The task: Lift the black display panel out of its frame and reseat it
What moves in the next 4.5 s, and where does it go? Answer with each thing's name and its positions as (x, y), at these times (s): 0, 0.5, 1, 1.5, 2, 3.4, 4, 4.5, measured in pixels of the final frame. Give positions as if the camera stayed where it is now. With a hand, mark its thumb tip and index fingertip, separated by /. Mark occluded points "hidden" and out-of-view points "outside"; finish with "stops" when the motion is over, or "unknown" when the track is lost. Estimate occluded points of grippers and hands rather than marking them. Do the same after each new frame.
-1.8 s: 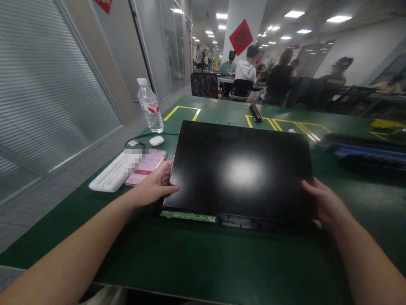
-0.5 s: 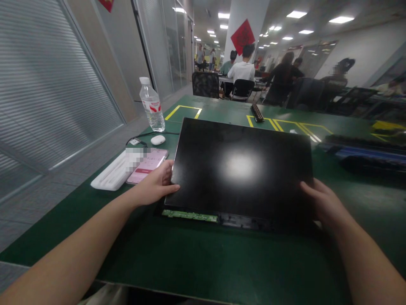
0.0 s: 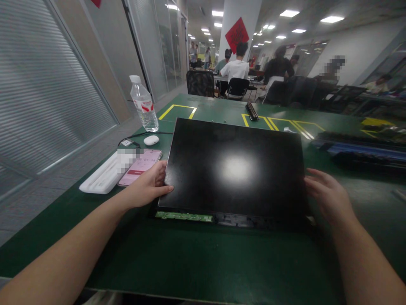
black display panel: (235, 167) (233, 168) (233, 169) (225, 169) (220, 166) (225, 174) stops
left hand: (177, 188)/(174, 169) (177, 189)/(176, 170) (178, 188)/(176, 169) (172, 181)/(174, 162) (163, 175)/(164, 156) (178, 181)/(179, 166) (181, 183)/(182, 166) (181, 181)/(182, 165)

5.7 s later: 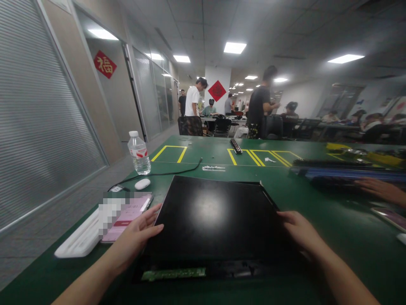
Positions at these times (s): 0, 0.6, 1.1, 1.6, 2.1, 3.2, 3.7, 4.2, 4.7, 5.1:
left hand: (165, 221)/(166, 203) (165, 228)/(165, 212) (166, 228)/(164, 214) (164, 227)/(165, 214) (164, 236)/(168, 214) (156, 261)/(179, 238) (156, 261)/(178, 237) (151, 260)/(174, 232) stops

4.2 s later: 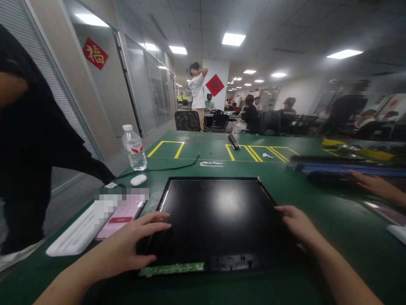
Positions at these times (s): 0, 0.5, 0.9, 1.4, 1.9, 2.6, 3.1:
left hand: (149, 256)/(171, 228) (146, 255)/(172, 231) (149, 254)/(171, 229) (158, 223)/(163, 210) (153, 222)/(162, 205) (158, 218)/(158, 206) (167, 221)/(162, 202)

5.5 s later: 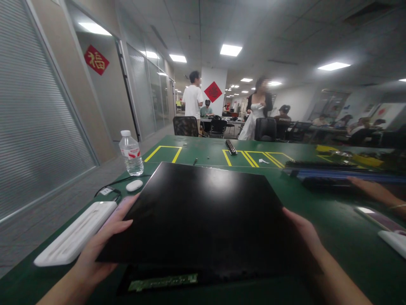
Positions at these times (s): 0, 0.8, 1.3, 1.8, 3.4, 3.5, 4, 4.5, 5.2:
black display panel: (213, 208) (263, 197) hidden hidden (295, 196) (290, 196) (267, 193) (255, 200) (237, 212)
left hand: (135, 212)/(140, 194) (158, 224)/(160, 209) (159, 238)/(170, 224) (159, 239)/(170, 227) (159, 244)/(171, 234) (159, 244)/(171, 233) (160, 233)/(167, 217) (154, 220)/(152, 203) (154, 218)/(154, 207)
right hand: (277, 210)/(267, 208) (303, 212)/(309, 210) unknown

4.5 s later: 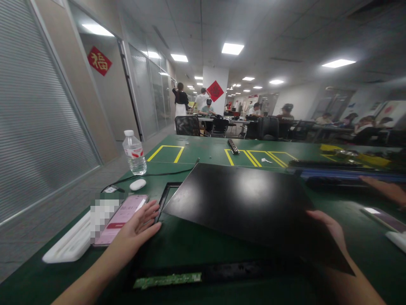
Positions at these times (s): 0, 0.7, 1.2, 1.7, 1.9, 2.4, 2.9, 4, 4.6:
black display panel: (259, 200) (240, 212) (226, 213) (205, 207) (202, 208) (203, 207) (206, 209) (213, 211) (214, 213)
left hand: (159, 219)/(155, 202) (158, 217)/(158, 206) (147, 216)/(153, 203) (137, 207)/(144, 193) (137, 207)/(145, 192) (145, 210)/(151, 192) (150, 214)/(153, 195) (161, 219)/(163, 201) (162, 219)/(163, 202)

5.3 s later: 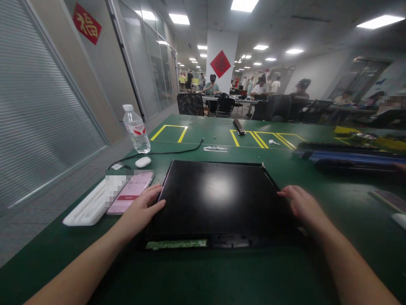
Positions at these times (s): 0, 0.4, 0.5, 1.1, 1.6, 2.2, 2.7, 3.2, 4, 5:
left hand: (169, 198)/(169, 189) (168, 202)/(170, 193) (168, 203)/(170, 193) (171, 213)/(173, 190) (161, 236)/(180, 208) (161, 235)/(181, 213) (159, 205)/(167, 197) (158, 209)/(169, 200) (159, 207)/(170, 194) (164, 198)/(166, 183)
right hand: (285, 186)/(281, 193) (286, 186)/(283, 192) (286, 186)/(283, 193) (283, 188)/(281, 193) (283, 189)/(280, 194) (282, 189)/(280, 194) (281, 189)/(279, 193) (281, 190)/(280, 194) (284, 191)/(286, 192) (289, 201)/(284, 195)

